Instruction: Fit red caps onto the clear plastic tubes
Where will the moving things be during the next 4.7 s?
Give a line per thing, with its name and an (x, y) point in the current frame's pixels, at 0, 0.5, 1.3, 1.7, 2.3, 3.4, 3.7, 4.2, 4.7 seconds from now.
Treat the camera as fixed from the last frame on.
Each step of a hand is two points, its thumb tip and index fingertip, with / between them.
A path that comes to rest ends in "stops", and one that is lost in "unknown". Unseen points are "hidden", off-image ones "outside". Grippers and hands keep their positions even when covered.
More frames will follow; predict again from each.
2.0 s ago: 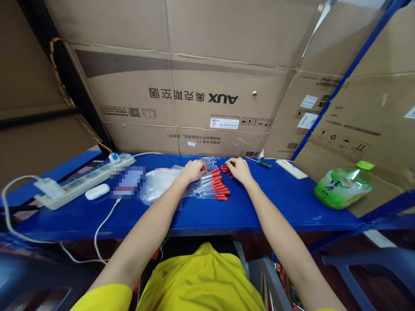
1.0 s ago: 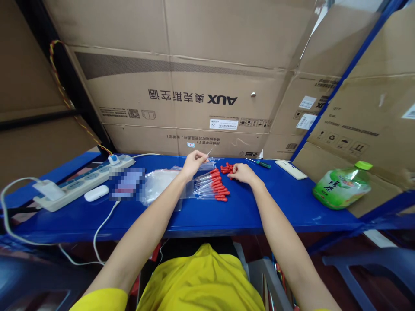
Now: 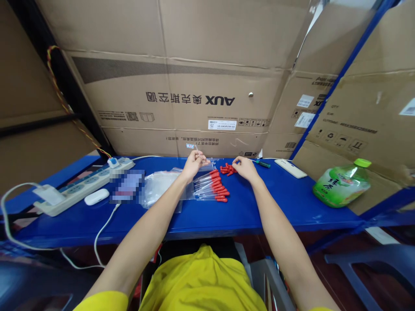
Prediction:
clear plastic tube: (198, 154) (198, 156) (198, 155) (197, 152) (211, 161) (213, 160) (213, 160) (213, 161) (211, 166)
red cap: hidden (235, 161) (233, 158) (235, 157) (222, 160) (223, 160) (223, 159) (221, 160) (221, 166)
left hand: (203, 157)/(201, 154) (203, 155)/(199, 154) (202, 155)/(200, 154) (200, 148)/(200, 157) (214, 162)/(213, 165) (217, 160)/(217, 166) (216, 160)/(218, 165) (218, 163)/(218, 169) (217, 168)/(216, 173)
right hand: (234, 166)/(232, 166) (236, 161)/(235, 163) (234, 158)/(234, 157) (233, 157)/(232, 156) (219, 162)/(221, 160) (220, 161)/(222, 159) (220, 160)/(222, 159) (220, 162)/(221, 160) (218, 167)/(219, 166)

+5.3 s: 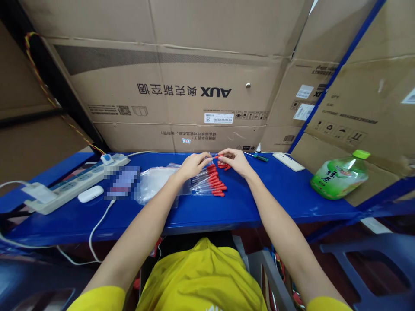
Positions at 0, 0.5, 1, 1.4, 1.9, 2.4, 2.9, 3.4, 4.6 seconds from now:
clear plastic tube: (208, 158) (208, 160) (208, 160) (208, 159) (207, 157) (204, 163) (201, 172) (201, 172) hidden
red cap: (219, 156) (219, 158) (218, 159) (217, 158) (217, 156) (215, 160) (211, 167) (211, 167) hidden
left hand: (212, 159)/(212, 161) (212, 161)/(211, 166) (213, 161)/(212, 167) (212, 160)/(212, 165) (212, 157)/(209, 164) (205, 155)/(207, 161) (201, 166)/(202, 166) (202, 168)/(203, 168) (209, 162)/(209, 162)
right hand: (218, 159)/(218, 156) (218, 161)/(218, 158) (216, 162)/(215, 159) (217, 160)/(216, 157) (218, 157)/(218, 155) (213, 161)/(212, 160) (218, 158)/(217, 161) (231, 159)/(231, 159) (230, 160)/(229, 157)

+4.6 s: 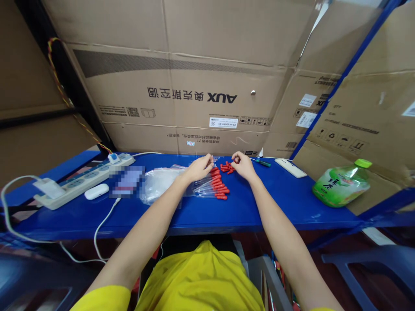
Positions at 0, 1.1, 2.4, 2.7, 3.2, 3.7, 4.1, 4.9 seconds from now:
red cap: (236, 160) (222, 158) (220, 162) stops
right hand: (233, 164)/(232, 161) (218, 161)/(220, 159) (217, 164)/(217, 163) stops

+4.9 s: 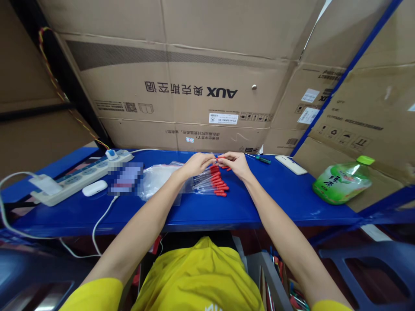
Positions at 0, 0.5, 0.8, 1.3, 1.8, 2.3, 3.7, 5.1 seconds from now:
clear plastic tube: (211, 160) (209, 159) (209, 159) (209, 160) (211, 159) (208, 159) (208, 162) (204, 170)
red cap: (220, 159) (219, 157) (221, 156) (220, 159) (221, 158) (219, 159) (219, 161) (214, 166)
left hand: (216, 161)/(213, 167) (214, 158)/(213, 161) (214, 158)/(214, 164) (215, 159)/(214, 165) (216, 160)/(215, 162) (211, 158)/(211, 162) (210, 156)/(211, 163) (201, 156)/(204, 156)
right hand: (218, 161)/(218, 159) (220, 159)/(220, 156) (220, 160)/(219, 157) (219, 161)/(219, 159) (219, 161)/(217, 159) (218, 160)/(218, 157) (217, 161)/(217, 160) (237, 163)/(235, 158)

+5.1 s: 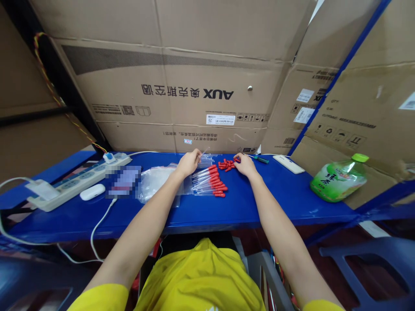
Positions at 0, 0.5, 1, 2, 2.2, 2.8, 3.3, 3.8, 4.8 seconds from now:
clear plastic tube: (204, 152) (202, 151) (204, 152) (207, 154) (209, 155) (210, 159) stops
red cap: hidden hidden (236, 162) (225, 156) (219, 155) (220, 158) (218, 160) (220, 157) (219, 160)
right hand: (235, 163)/(234, 158) (235, 166)/(234, 161) (233, 166)/(234, 163) (224, 156)/(224, 155) (216, 158)/(216, 156) (217, 159)/(216, 158) (215, 161)/(216, 160) (216, 160)/(216, 156) (217, 163)/(216, 161)

